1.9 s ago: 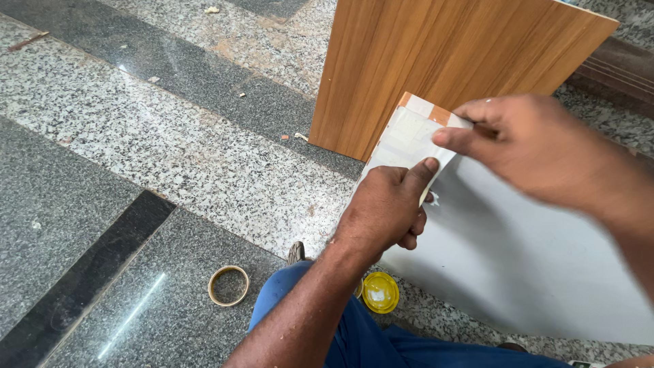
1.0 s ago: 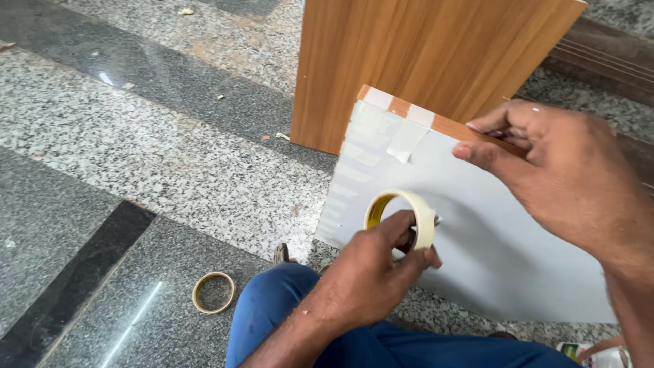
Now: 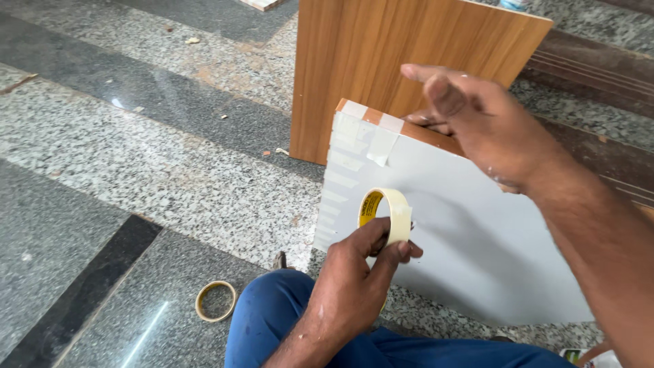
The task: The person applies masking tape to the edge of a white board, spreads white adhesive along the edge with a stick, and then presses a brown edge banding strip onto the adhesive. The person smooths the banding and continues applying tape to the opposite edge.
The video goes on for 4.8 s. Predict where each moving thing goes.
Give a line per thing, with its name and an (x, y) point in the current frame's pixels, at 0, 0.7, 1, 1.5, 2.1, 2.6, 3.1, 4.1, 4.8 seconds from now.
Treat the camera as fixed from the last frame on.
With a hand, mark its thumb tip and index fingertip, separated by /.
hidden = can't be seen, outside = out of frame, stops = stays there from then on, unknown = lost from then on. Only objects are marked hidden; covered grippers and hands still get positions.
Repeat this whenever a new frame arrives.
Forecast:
cream masking tape roll with yellow core: (385, 219) (417, 203) (417, 202) (428, 211) (413, 196) (410, 213) (411, 210) (418, 287) (447, 197)
white laminated board: (460, 227) (470, 233) (470, 234) (475, 236) (468, 245) (458, 231) (455, 228) (457, 229) (471, 239)
brown edge banding strip: (445, 142) (428, 146) (480, 159) (484, 162) (537, 206) (541, 193) (462, 155) (599, 196) (536, 168)
left hand: (405, 243)/(408, 239) (451, 219)/(444, 221) (447, 225)/(441, 226) (454, 233)/(452, 224) (413, 197)/(423, 224) (414, 182)/(417, 231) (417, 176)/(420, 225) (439, 252)/(449, 282) (477, 218)/(474, 228)
right hand: (442, 93)/(410, 75) (441, 176)/(441, 181) (442, 179)/(438, 182) (443, 178)/(443, 178) (439, 114)/(432, 117) (419, 144)/(416, 166) (428, 164)/(456, 175) (407, 175)/(440, 137) (481, 190)/(477, 175)

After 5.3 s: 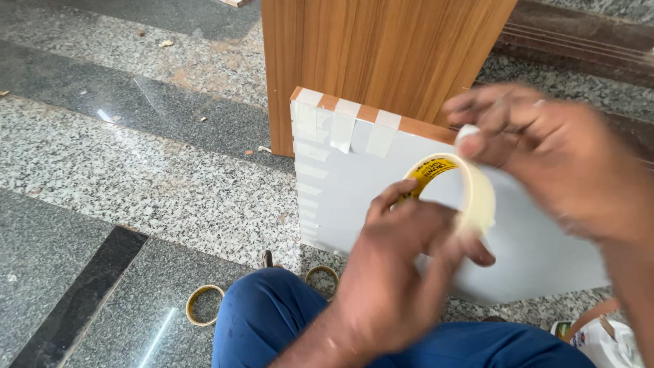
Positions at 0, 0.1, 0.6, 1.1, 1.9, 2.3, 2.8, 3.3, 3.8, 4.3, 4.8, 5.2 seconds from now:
cream masking tape roll with yellow core: (450, 196) (414, 193) (427, 183) (406, 226) (433, 299) (387, 257) (410, 187) (403, 172) (397, 208) (395, 198) (423, 205) (456, 192)
white laminated board: (434, 204) (450, 214) (450, 214) (443, 217) (438, 211) (425, 204) (394, 200) (421, 205) (411, 207) (406, 206) (398, 197) (387, 200)
brown edge banding strip: (439, 133) (495, 156) (495, 156) (553, 182) (608, 177) (535, 161) (603, 179) (543, 165) (518, 166) (599, 178) (509, 151) (446, 145)
left hand: (467, 227)/(466, 232) (473, 217)/(453, 221) (429, 182)/(444, 213) (414, 179)/(421, 225) (447, 260)/(457, 288) (410, 280)/(408, 259) (430, 218)/(424, 230) (406, 171)/(417, 192) (398, 171)/(409, 209) (383, 170)/(401, 203) (446, 238)/(454, 241) (484, 206)/(490, 222)
right hand: (460, 152)/(454, 152) (452, 124)/(462, 133) (431, 108)/(430, 115) (413, 121)/(409, 148) (414, 169)/(445, 139) (489, 188)/(530, 161) (430, 183)/(439, 166) (430, 92)/(429, 104) (410, 115)/(405, 128) (395, 163)/(438, 143) (455, 171)/(443, 127) (480, 154)/(465, 169)

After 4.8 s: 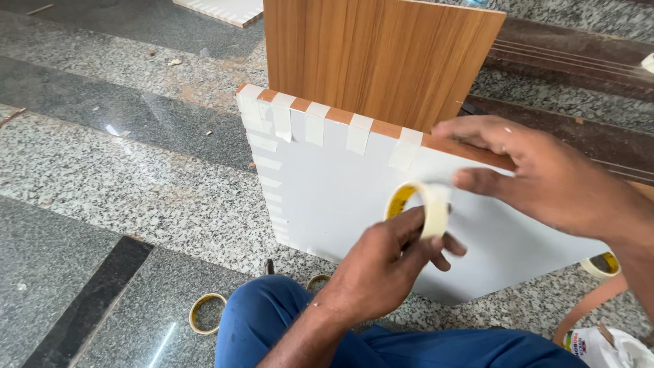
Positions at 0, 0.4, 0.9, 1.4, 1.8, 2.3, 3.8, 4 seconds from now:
cream masking tape roll with yellow core: (417, 212) (446, 198) (459, 214) (435, 210) (427, 228) (425, 228) (433, 271) (488, 234)
white laminated board: (393, 204) (383, 207) (382, 206) (373, 212) (374, 203) (372, 209) (393, 201) (400, 204)
brown edge banding strip: (496, 159) (437, 154) (441, 157) (564, 197) (570, 194) (627, 196) (594, 193) outside
left hand: (439, 243)/(447, 246) (471, 211)/(479, 226) (492, 236)/(491, 256) (438, 212)/(449, 237) (433, 196)/(438, 229) (420, 193)/(435, 223) (458, 295)/(457, 270) (513, 266)/(515, 262)
right hand: (446, 179)/(435, 138) (469, 162)/(457, 177) (471, 171)/(471, 184) (443, 141)/(450, 151) (429, 142)/(415, 157) (426, 185)/(460, 161) (535, 210)/(534, 158) (507, 230)/(507, 215)

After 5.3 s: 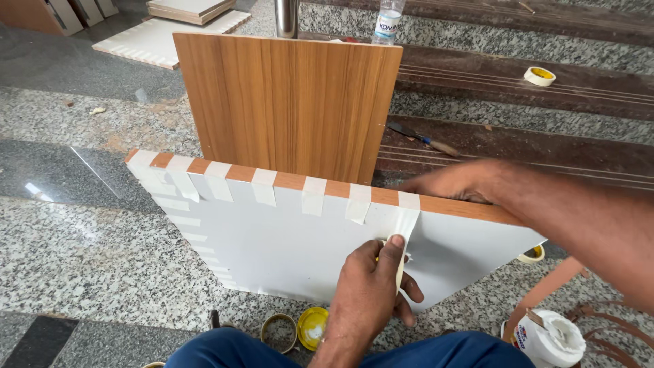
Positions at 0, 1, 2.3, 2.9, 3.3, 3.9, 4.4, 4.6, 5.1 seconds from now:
cream masking tape roll with yellow core: (396, 264) (391, 329) (387, 237) (377, 237) (372, 263) (375, 252) (399, 318) (395, 266) (424, 234)
white laminated board: (317, 245) (308, 242) (285, 245) (275, 246) (275, 243) (273, 235) (279, 235) (274, 230) (280, 227)
brown edge banding strip: (501, 215) (528, 207) (436, 196) (475, 217) (474, 212) (405, 194) (499, 205) (462, 191) (503, 231)
left hand: (397, 237)/(410, 261) (389, 298)/(406, 325) (403, 262)/(409, 267) (380, 238)/(392, 259) (371, 231)/(383, 265) (371, 222)/(386, 255) (409, 286)/(422, 313) (418, 309)/(417, 276) (426, 246)/(423, 260)
right hand: (396, 207)/(387, 196) (385, 218)/(420, 201) (399, 211)/(393, 212) (382, 166)/(382, 165) (370, 186)/(370, 205) (380, 209)/(401, 209) (381, 225)/(399, 188) (415, 210)/(402, 152) (444, 181)/(435, 186)

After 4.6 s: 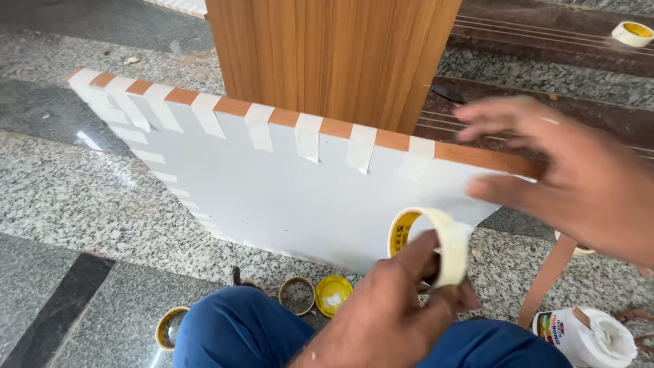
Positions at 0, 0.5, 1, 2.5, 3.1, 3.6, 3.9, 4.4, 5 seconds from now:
cream masking tape roll with yellow core: (428, 246) (474, 218) (460, 210) (444, 242) (426, 305) (495, 238) (504, 215) (420, 292) (365, 312)
brown edge banding strip: (526, 167) (574, 220) (538, 186) (484, 170) (486, 161) (524, 158) (527, 170) (535, 177) (520, 174)
left hand: (450, 296)/(453, 259) (470, 228)/(462, 243) (459, 212)/(468, 249) (437, 208)/(449, 248) (422, 271)/(438, 305) (502, 266)/(506, 261) (520, 240)/(511, 241) (440, 318)/(418, 318) (459, 210)/(469, 186)
right hand: (462, 186)/(452, 115) (503, 152)/(490, 158) (451, 126)/(452, 135) (436, 194)/(473, 183) (438, 182)/(471, 175) (546, 170)/(511, 130) (519, 208)/(497, 181) (554, 163)/(521, 143) (521, 196)/(509, 174)

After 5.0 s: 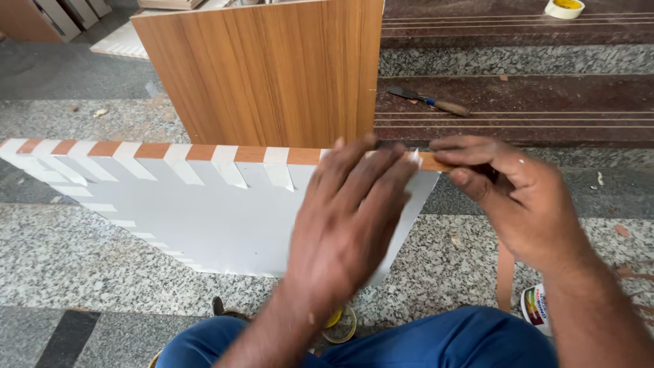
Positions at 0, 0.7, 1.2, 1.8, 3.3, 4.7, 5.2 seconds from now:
white laminated board: (250, 215) (234, 215) (238, 211) (233, 212) (238, 211) (265, 208) (219, 233)
brown edge banding strip: (441, 162) (440, 169) (438, 172) (436, 172) (429, 143) (439, 132) (357, 181)
left hand: (396, 205)/(399, 181) (398, 180)/(423, 165) (394, 181)/(421, 168) (395, 179)/(413, 140) (454, 138)/(378, 100) (295, 235)/(288, 212) (262, 134)/(287, 112)
right hand: (457, 181)/(444, 162) (444, 185)/(447, 170) (440, 190)/(434, 178) (447, 208)/(451, 178) (446, 182)/(448, 153) (424, 139)/(415, 111) (397, 41)/(346, 29)

